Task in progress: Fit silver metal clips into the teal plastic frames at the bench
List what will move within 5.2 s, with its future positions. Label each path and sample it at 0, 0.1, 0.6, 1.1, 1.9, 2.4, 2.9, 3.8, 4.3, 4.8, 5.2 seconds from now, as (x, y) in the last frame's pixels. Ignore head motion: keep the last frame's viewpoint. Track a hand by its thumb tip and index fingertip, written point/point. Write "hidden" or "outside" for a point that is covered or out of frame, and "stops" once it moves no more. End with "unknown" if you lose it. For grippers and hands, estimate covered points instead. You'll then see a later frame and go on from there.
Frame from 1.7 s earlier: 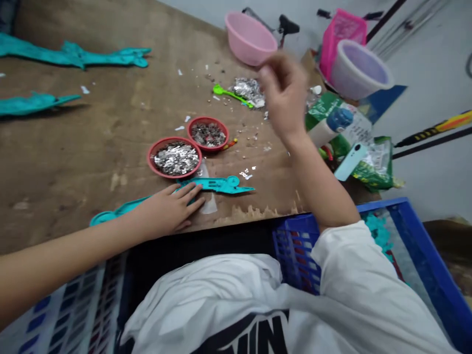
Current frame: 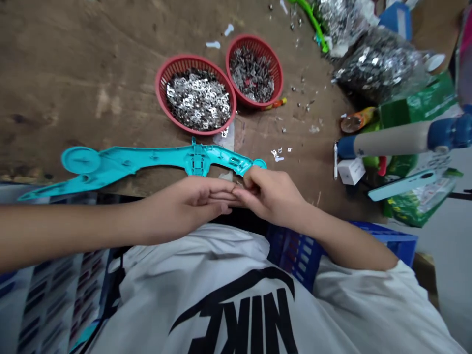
teal plastic frame: (195, 158) (195, 158) (212, 158) (208, 158) (206, 152) (200, 158) (198, 155) stops
left hand: (231, 202)/(259, 199) (229, 199)/(255, 197) (207, 170)/(208, 161) (201, 189)/(220, 185) (201, 184)/(219, 173) unknown
right hand: (230, 188)/(241, 195) (228, 188)/(239, 194) (249, 157)/(240, 154) (236, 140)/(231, 130) (229, 130)/(226, 125) (254, 153)/(256, 151) (240, 152)/(240, 148) (235, 159)/(236, 155) (238, 156)/(235, 157) (242, 155)/(235, 154) (237, 159)/(234, 158)

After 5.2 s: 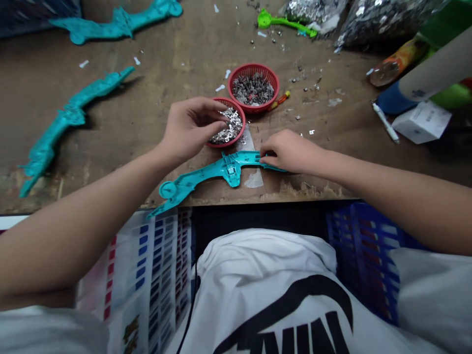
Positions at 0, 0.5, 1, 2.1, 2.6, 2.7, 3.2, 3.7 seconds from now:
teal plastic frame: (230, 165) (234, 169) (235, 166) (232, 173) (233, 169) (233, 170) (231, 171) (233, 177)
small orange and yellow screwdriver: (279, 101) (279, 101) (279, 101) (279, 101) (279, 101) (279, 101) (278, 102) (282, 146)
small silver metal clip: hidden (248, 148) (260, 149) (249, 156) (255, 161) (254, 162) hidden hidden
left hand: (227, 125)/(227, 109) (251, 151)/(243, 130) (248, 177)/(261, 158) (252, 159)/(251, 161) (248, 182)/(255, 180) (247, 181)/(255, 180) (246, 172)/(258, 171) (242, 171)/(249, 161)
right hand: (261, 159)/(258, 160) (246, 151)/(244, 150) (260, 146)/(255, 148) (250, 153)/(242, 155) (257, 161)/(252, 165) (257, 163)/(252, 167) (281, 108)/(275, 107) (290, 146)/(291, 147)

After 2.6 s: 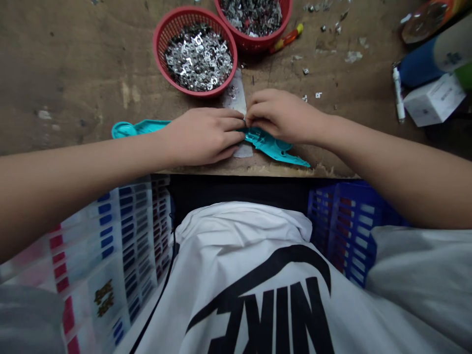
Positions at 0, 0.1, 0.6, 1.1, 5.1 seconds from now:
teal plastic frame: (218, 133) (218, 133) (215, 135) (218, 143) (220, 143)
small orange and yellow screwdriver: (286, 40) (286, 40) (286, 40) (281, 109) (255, 137)
left hand: (235, 150)/(244, 149) (235, 150)/(244, 149) (233, 138)/(248, 139) (229, 136)/(239, 124) (238, 151)/(240, 158)
right hand: (249, 125)/(242, 131) (248, 127)/(242, 133) (289, 51)/(280, 51) (292, 109)/(291, 113) (256, 140)/(247, 142)

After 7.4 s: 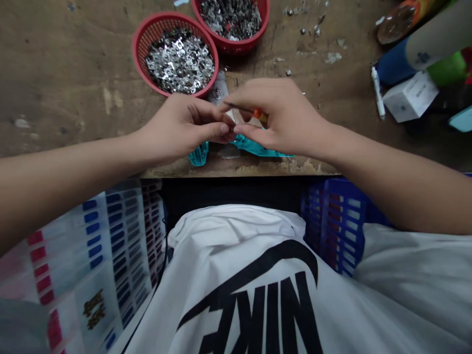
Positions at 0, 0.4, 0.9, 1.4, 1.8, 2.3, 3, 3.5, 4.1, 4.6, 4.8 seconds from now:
small orange and yellow screwdriver: (257, 114) (253, 122) (248, 134) (242, 146) (242, 144) (243, 142) hidden hidden hidden (251, 104) (246, 110)
left hand: (241, 131)/(232, 134) (240, 134)/(237, 137) (226, 152)/(235, 153) (224, 151)/(238, 153) (225, 151)/(239, 153) (226, 150)/(235, 152) (217, 139)/(220, 121) (223, 139)/(233, 135) (223, 136)/(231, 132) (221, 137)/(228, 132) (221, 136)/(227, 132)
right hand: (232, 124)/(221, 117) (230, 126)/(227, 129) (236, 137)/(235, 138) (240, 139)/(234, 143) (240, 138)/(236, 141) (241, 138)/(235, 142) (252, 133)/(240, 130) (255, 130)/(241, 131) (258, 130)/(253, 131) (228, 136)/(229, 123) (244, 115)/(232, 102)

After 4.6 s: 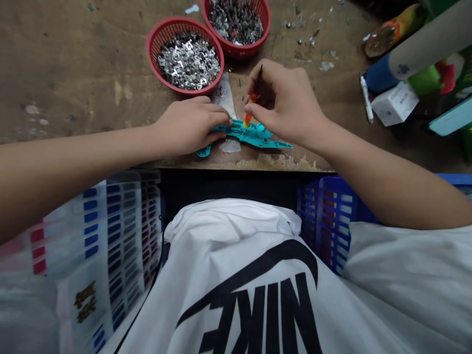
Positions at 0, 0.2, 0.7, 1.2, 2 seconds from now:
small orange and yellow screwdriver: (251, 101) (247, 107) (249, 106) (248, 106) (253, 89)
right hand: (230, 129)/(230, 119) (245, 111)/(234, 100) (248, 112)/(234, 100) (246, 111)/(231, 104) (250, 100)/(235, 92)

